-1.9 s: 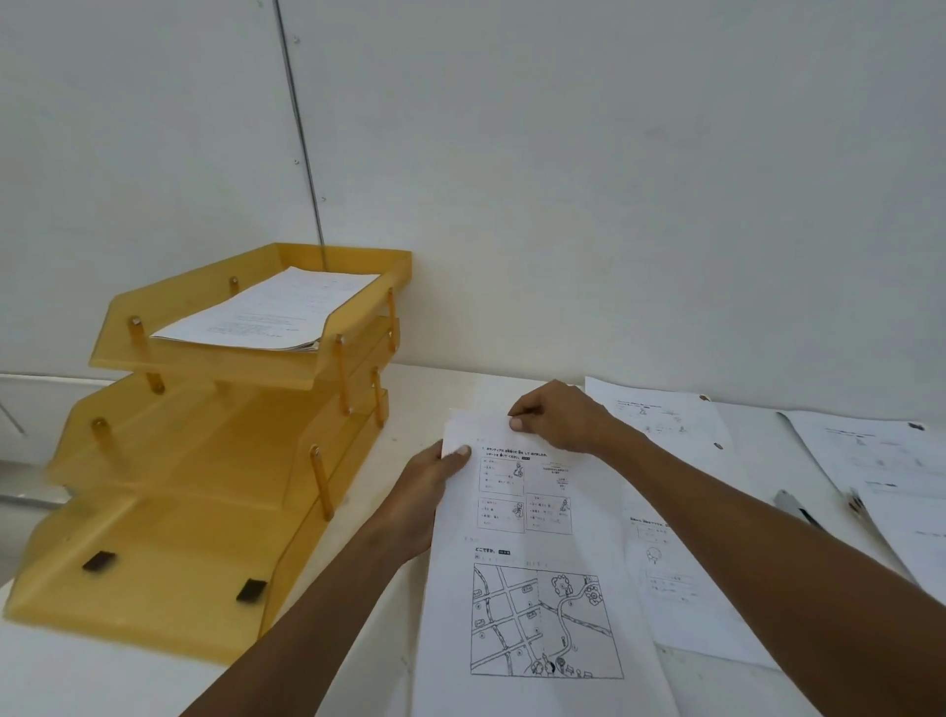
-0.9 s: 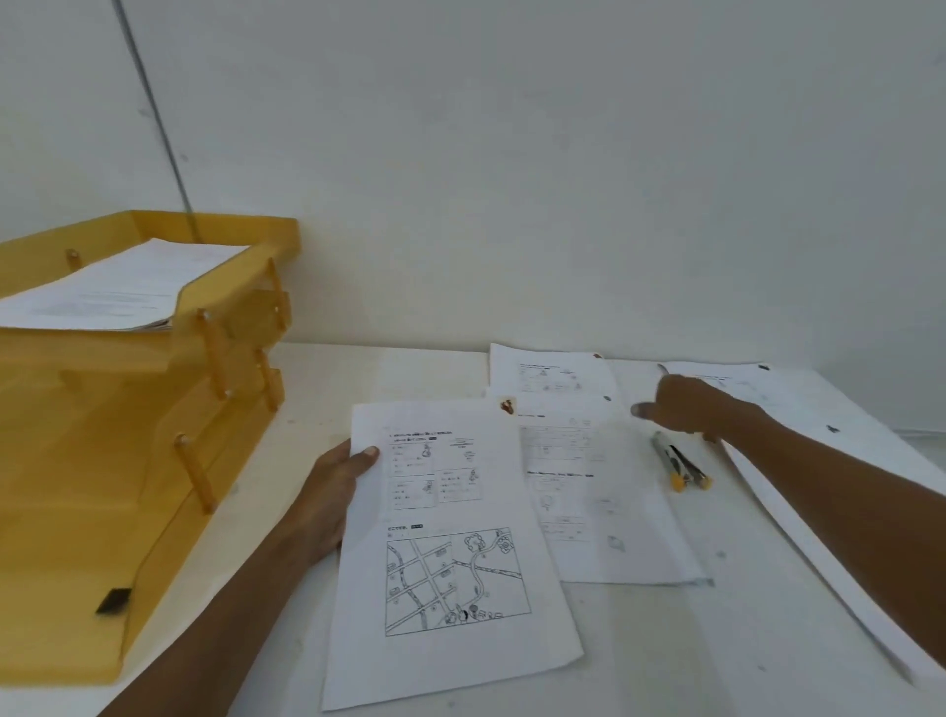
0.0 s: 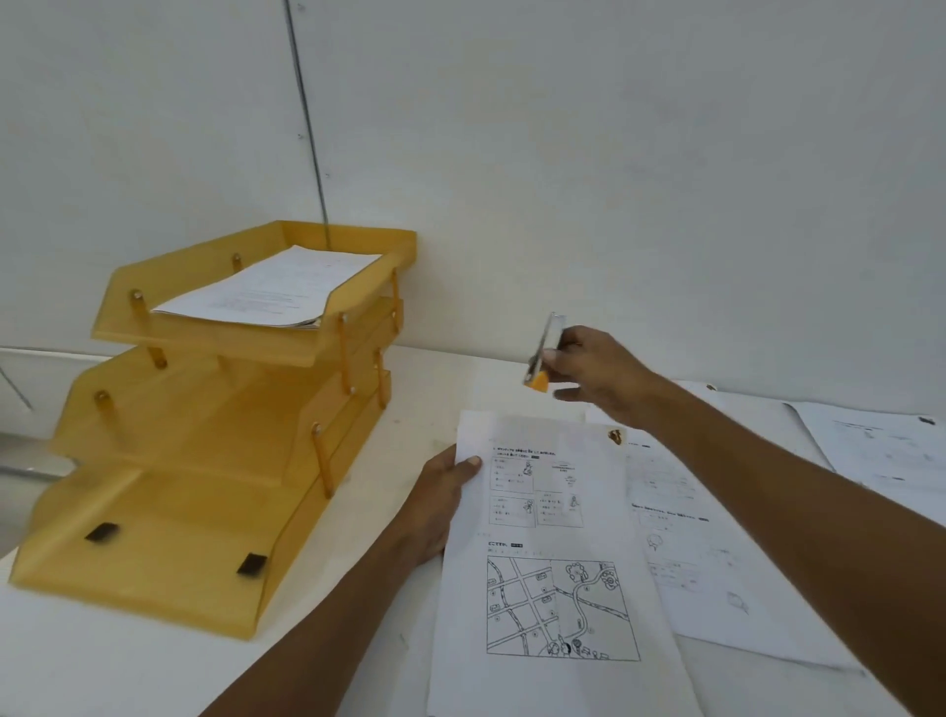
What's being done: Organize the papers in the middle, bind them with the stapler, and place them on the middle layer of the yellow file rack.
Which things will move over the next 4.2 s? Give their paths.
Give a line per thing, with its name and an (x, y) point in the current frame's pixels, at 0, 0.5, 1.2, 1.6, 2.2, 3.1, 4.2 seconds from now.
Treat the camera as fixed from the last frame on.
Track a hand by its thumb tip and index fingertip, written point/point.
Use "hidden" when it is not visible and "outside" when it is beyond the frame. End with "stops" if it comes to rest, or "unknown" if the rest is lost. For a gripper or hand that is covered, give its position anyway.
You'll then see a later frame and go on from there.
grey and orange stapler: (544, 352) (479, 377) (473, 397) (478, 394) (477, 397) (469, 405) (626, 413)
left hand: (475, 464)/(492, 457) (475, 458)/(493, 449) (475, 457)/(493, 445) (472, 457)/(489, 441) (478, 442)/(485, 436) (479, 428)/(489, 431) (469, 434)/(474, 443)
right hand: (545, 357)/(542, 352) (480, 377)/(480, 378) (477, 395)/(471, 402) (478, 394)/(475, 399) (481, 395)/(475, 401) (473, 406)/(469, 407) (620, 398)/(633, 417)

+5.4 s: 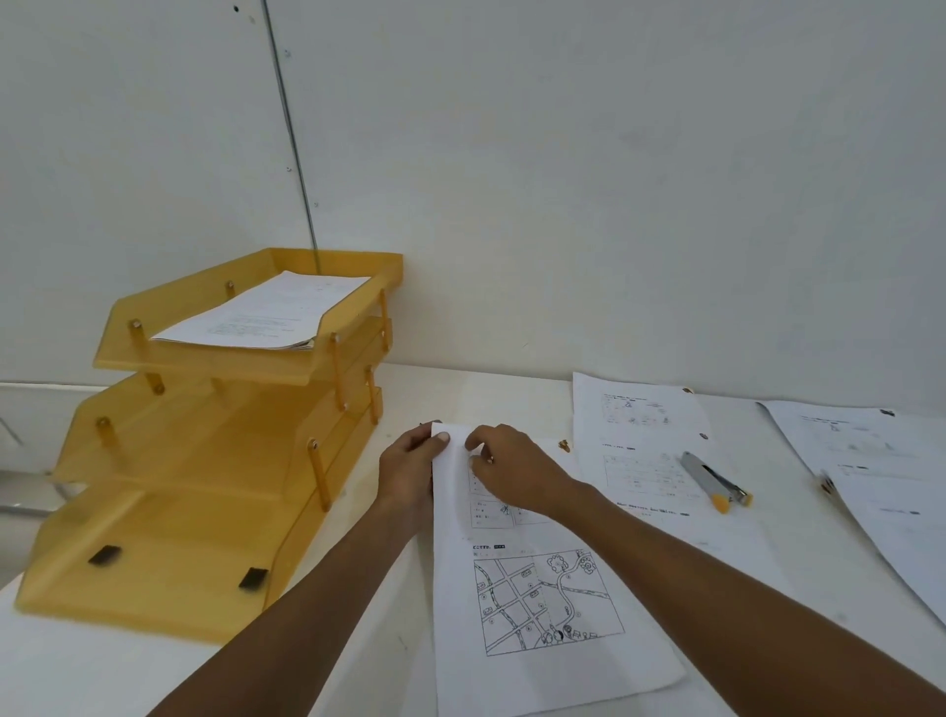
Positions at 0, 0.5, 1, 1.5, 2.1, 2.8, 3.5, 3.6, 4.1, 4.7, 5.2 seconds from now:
paper set with street map: (540, 562) (557, 558) (584, 493) (531, 522) (503, 416) (373, 285) (216, 327) (220, 330) (264, 317) (273, 307) (301, 301)
left hand: (447, 442)/(442, 428) (445, 419)/(464, 420) (475, 385)/(476, 379) (448, 386)/(458, 380) (420, 292)/(406, 290) (296, 282)/(313, 273) (112, 351)/(121, 348) (107, 351)/(116, 342) (167, 331)/(167, 307) (244, 339)/(268, 331) (289, 283)/(295, 269)
right hand: (475, 452)/(468, 444) (477, 437)/(484, 434) (504, 389)/(490, 396) (491, 392)/(471, 394) (551, 356)/(544, 350) (430, 303)/(420, 291) (243, 350)/(227, 338) (241, 357)/(227, 352) (256, 367)/(264, 361) (403, 338)/(377, 338) (495, 369)/(472, 366)

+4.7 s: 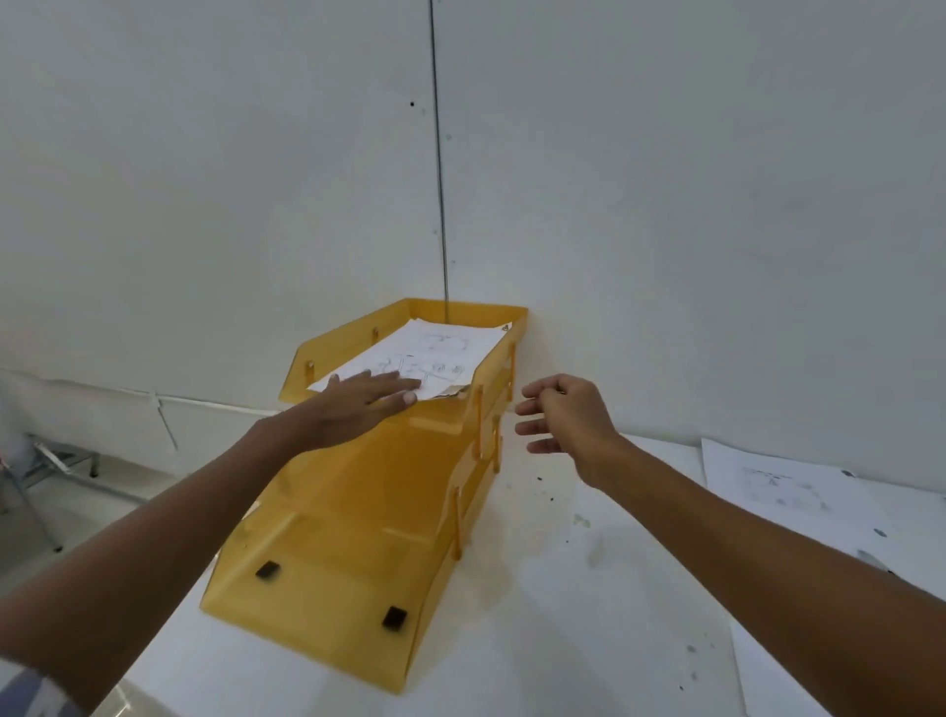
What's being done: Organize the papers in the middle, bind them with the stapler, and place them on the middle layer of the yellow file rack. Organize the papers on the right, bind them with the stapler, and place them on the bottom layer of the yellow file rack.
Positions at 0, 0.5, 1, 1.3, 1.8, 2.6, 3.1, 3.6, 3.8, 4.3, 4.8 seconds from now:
paper set with street map: (426, 358) (448, 352) stops
paper set with printed tables: (806, 621) (806, 621) (806, 621) (806, 621) (806, 621) (806, 621) (816, 632) (828, 621) (834, 576) (735, 424) (687, 454)
grey and orange stapler: (875, 562) (875, 562) (875, 562) (895, 583) outside outside stops
left hand: (415, 389)/(418, 379) (454, 340)/(458, 326) (707, 500)/(706, 494) (757, 578)/(713, 569) (752, 577)/(712, 562) (785, 535)/(756, 497) (763, 523)/(738, 499) (769, 475)/(758, 472) (761, 432)/(741, 427) (657, 377)/(658, 360) (617, 438)/(625, 418)
right hand: (552, 397)/(526, 394) (640, 434)/(614, 429) (839, 523)/(813, 523) (874, 600)/(914, 594) outside (890, 581)/(909, 567) (890, 582)/(909, 570) (888, 566)/outside (897, 512)/(891, 514) (818, 406)/(802, 391) (764, 462)/(748, 443)

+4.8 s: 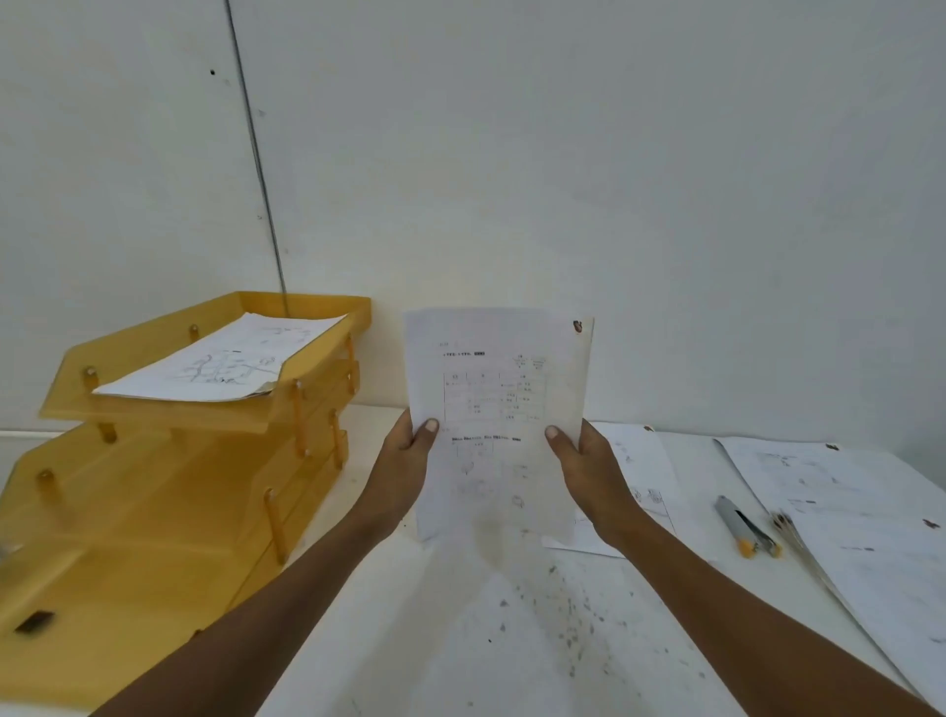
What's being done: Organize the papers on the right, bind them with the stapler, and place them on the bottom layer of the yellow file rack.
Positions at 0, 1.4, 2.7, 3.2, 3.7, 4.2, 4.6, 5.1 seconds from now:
paper set with printed tables: (495, 426) (516, 571) (541, 607) stops
grey and orange stapler: (745, 528) (745, 528) (736, 518) (577, 399) (471, 431) (467, 447) stops
left hand: (432, 418)/(443, 398) (447, 453)/(457, 446) (478, 526)/(494, 516) (477, 525)/(495, 517) (476, 523)/(494, 513) (476, 524)/(494, 510) stops
right hand: (553, 424)/(546, 410) (572, 431)/(559, 432) (729, 537)/(750, 530) (567, 403)/(564, 403) (474, 441)/(468, 432) (470, 456)/(461, 453) (467, 458)/(459, 458) (470, 461)/(463, 462)

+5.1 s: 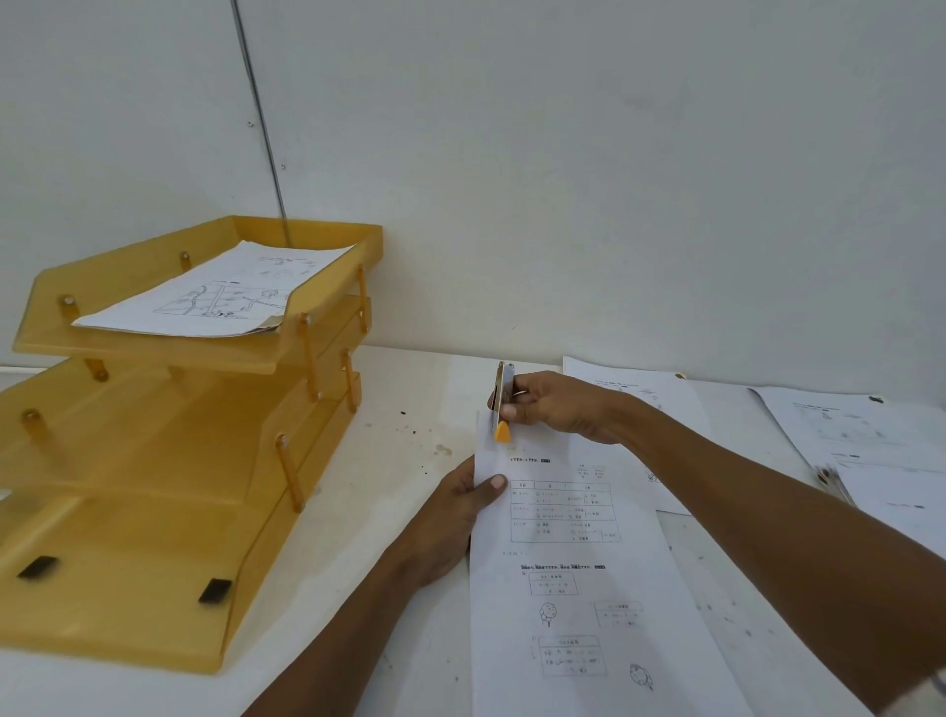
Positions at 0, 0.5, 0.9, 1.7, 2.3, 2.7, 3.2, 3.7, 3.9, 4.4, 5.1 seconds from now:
paper set with printed tables: (576, 563) (575, 563) (575, 574) (563, 575) (564, 573) (593, 570) (582, 515) (566, 532) (516, 460) (457, 385) (12, 597)
grey and orange stapler: (503, 401) (500, 400) (497, 411) (644, 397) (702, 448) (741, 482) stops
left hand: (505, 475)/(520, 458) (516, 429)/(509, 424) (502, 438)/(496, 456) (486, 443)/(492, 457) (486, 450)/(484, 438) (481, 386)/(496, 388) (469, 356)/(498, 387) (487, 355)/(503, 361) (447, 326)/(461, 320) (401, 325)/(403, 306) outside
right hand: (499, 409)/(490, 410) (501, 410)/(490, 412) (498, 426)/(491, 426) (636, 394)/(643, 403) (716, 458)/(730, 441) (502, 395)/(507, 396) (553, 367)/(535, 375) (526, 367)/(484, 357) (535, 347)/(574, 342) (526, 367)/(511, 356) (163, 570)/(141, 547)

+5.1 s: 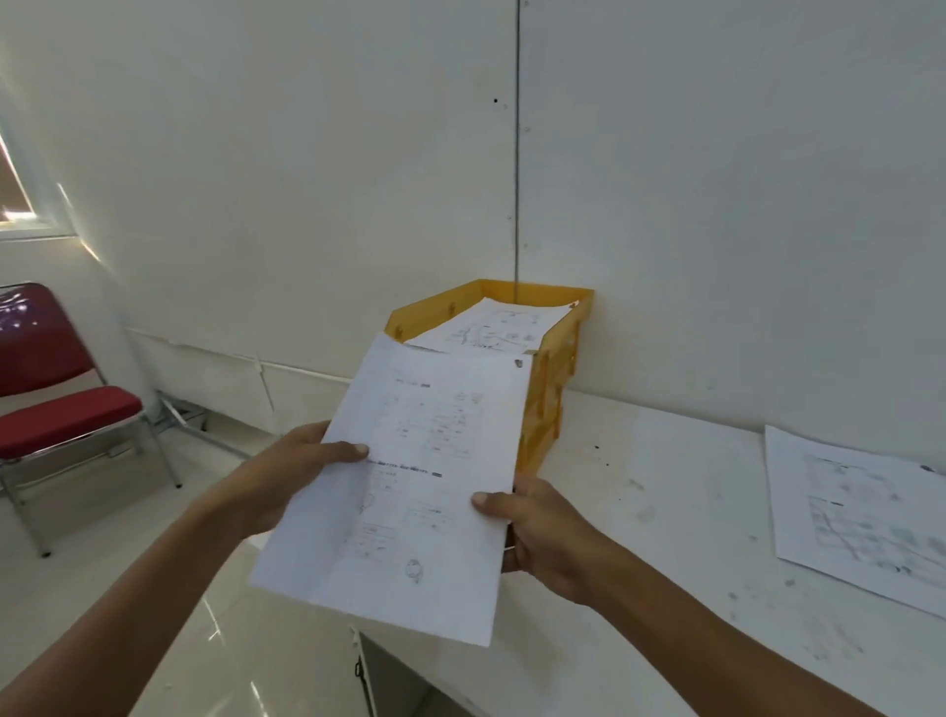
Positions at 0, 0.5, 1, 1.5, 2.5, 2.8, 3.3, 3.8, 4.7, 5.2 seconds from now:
paper set with printed tables: (414, 480) (374, 480) (429, 431) (444, 420) (456, 405) (459, 404) (456, 404) (409, 404) stops
left hand: (371, 457)/(379, 440) (320, 479)/(323, 468) (373, 473)/(389, 426) (403, 454)/(431, 433) (441, 437)/(459, 423) (445, 430)/(467, 421) (454, 427)/(461, 421) (567, 413)/(573, 411) (820, 549)/(806, 526) (786, 476)/(778, 476)
right hand: (474, 494)/(459, 478) (426, 495)/(418, 482) (433, 482)/(427, 481) (454, 474)/(455, 490) (504, 493)/(491, 450) (531, 498)/(516, 450) (539, 493)/(526, 446) (623, 497)/(609, 456) outside (943, 535)/(941, 532)

